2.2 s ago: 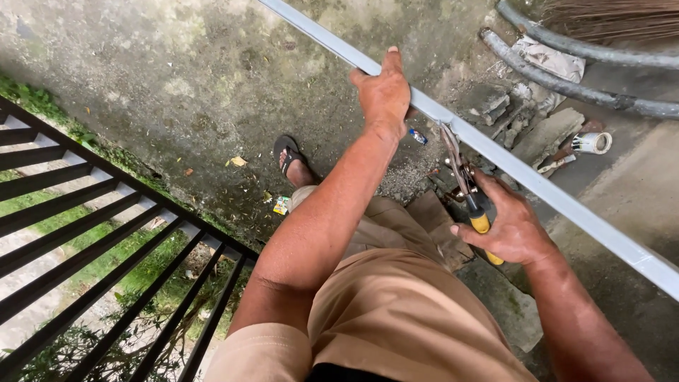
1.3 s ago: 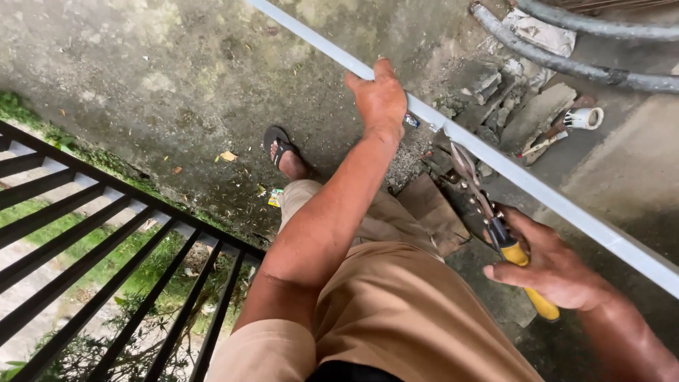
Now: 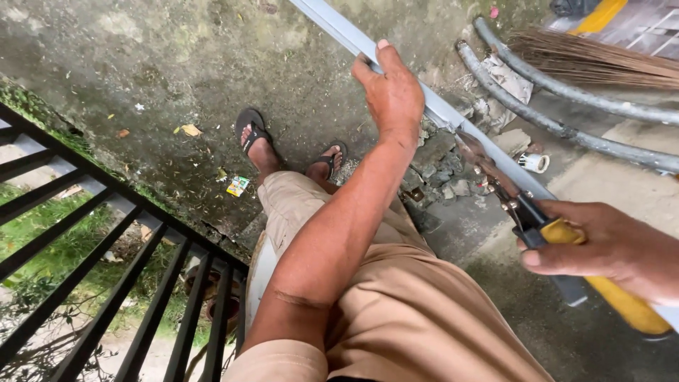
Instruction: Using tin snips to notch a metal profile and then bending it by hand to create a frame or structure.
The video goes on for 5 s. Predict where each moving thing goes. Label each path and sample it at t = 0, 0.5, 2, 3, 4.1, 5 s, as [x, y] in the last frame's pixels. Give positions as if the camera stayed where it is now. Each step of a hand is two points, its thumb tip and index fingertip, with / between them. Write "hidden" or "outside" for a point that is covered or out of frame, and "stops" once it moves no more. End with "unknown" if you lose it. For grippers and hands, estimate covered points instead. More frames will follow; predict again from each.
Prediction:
long silver metal profile: [463, 126] [459, 126] [449, 124] stops
yellow-handled tin snips: [536, 221] [486, 216] [465, 197] [453, 188] [448, 190] [452, 178]
left hand: [381, 46]/[373, 52] [376, 44]/[367, 49] [375, 47]/[365, 53] [366, 42]/[370, 53] [370, 42]/[375, 55] [377, 45]/[372, 54]
right hand: [525, 263]/[514, 249] [476, 265]/[487, 194] [455, 237]/[458, 182] [441, 224]/[456, 171] [438, 223]/[442, 174] [451, 195]/[453, 154]

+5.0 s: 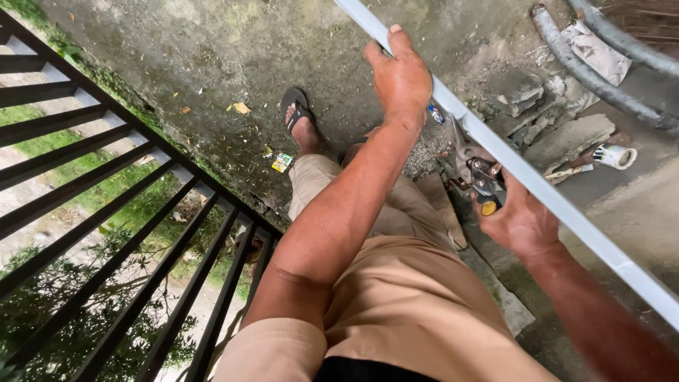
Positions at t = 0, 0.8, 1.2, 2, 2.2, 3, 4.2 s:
yellow-handled tin snips: [477, 176] [472, 186] [481, 175] [476, 172] [477, 169] [535, 224] [501, 201]
right hand: [474, 194]/[482, 149] [453, 218]/[460, 175] [477, 206]/[494, 157] [468, 200]/[501, 150] [461, 198]/[506, 148] [525, 269]/[510, 252] [480, 238]/[478, 195]

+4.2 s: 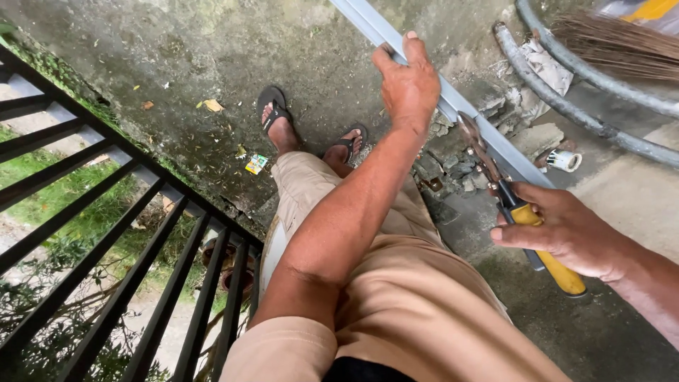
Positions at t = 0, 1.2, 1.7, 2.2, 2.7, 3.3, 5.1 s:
long silver metal profile: [474, 117] [475, 116] [478, 97] [488, 100] [523, 101] [496, 126] [452, 158]
yellow-handled tin snips: [510, 202] [475, 181] [458, 215] [467, 223] [472, 225] [438, 193] [423, 211]
left hand: [406, 37]/[395, 47] [408, 32]/[399, 43] [409, 12]/[399, 24] [437, 14]/[406, 29] outside/[477, 24] [484, 39]/[453, 61] [443, 84]/[436, 86]
right hand: [496, 237]/[484, 196] [459, 217]/[502, 166] [444, 264]/[467, 200] [451, 259]/[483, 191] [445, 258]/[494, 199] [392, 195]/[447, 190] [405, 215]/[422, 201]

